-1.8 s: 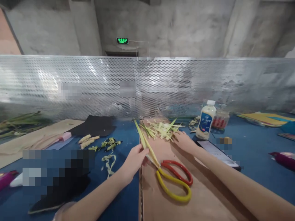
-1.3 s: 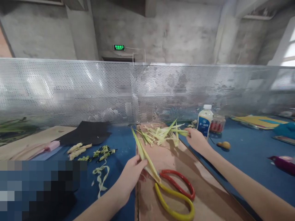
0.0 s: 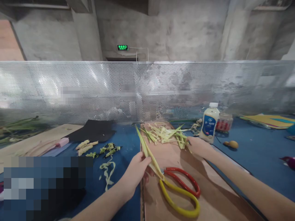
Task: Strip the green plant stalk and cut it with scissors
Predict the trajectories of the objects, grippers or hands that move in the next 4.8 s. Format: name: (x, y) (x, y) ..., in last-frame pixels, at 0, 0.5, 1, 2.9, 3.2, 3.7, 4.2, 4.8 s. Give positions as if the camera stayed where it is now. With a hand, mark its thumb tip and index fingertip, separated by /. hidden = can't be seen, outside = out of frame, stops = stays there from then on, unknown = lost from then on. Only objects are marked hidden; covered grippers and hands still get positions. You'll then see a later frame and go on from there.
green plant stalk: (148, 152) (149, 155) (153, 161) (155, 138) (153, 139) (147, 144) (144, 144) (142, 148)
long pale green stalk sheath: hidden hidden hidden hidden hidden hidden (156, 166) (151, 159)
left hand: (153, 158)/(153, 159) (151, 158)/(149, 153) (149, 156)/(147, 148) (158, 161)/(154, 143) (154, 162)/(151, 140) (150, 157)/(148, 153) (141, 152)/(144, 147) (140, 150)/(142, 147)
right hand: (186, 145)/(189, 143) (177, 145)/(178, 143) (170, 130)/(170, 127) (162, 153)/(155, 147) unknown

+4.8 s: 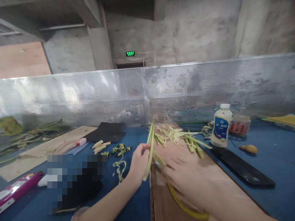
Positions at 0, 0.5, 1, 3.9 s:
red and yellow scissors: (180, 189) (178, 184) (177, 179) hidden
green plant stalk: (150, 149) (150, 148) (144, 141) (192, 218)
long pale green stalk sheath: (159, 160) (182, 151) stops
left hand: (149, 151)/(151, 148) (151, 148)/(150, 147) (145, 143)/(142, 140) outside

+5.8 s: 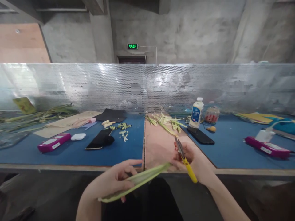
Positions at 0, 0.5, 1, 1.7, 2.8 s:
red and yellow scissors: (185, 161) (183, 173) (177, 175) (192, 174) (169, 170)
green plant stalk: (137, 181) (134, 165) (133, 159) (160, 152) (132, 146)
left hand: (135, 187)/(142, 162) (129, 167)/(142, 148) (127, 157)/(142, 140) (166, 157)/(165, 154) (141, 156)/(135, 150)
right hand: (172, 163)/(176, 151) (169, 171)/(175, 161) (175, 154)/(176, 162) (175, 166)/(184, 166) (152, 166)/(161, 165)

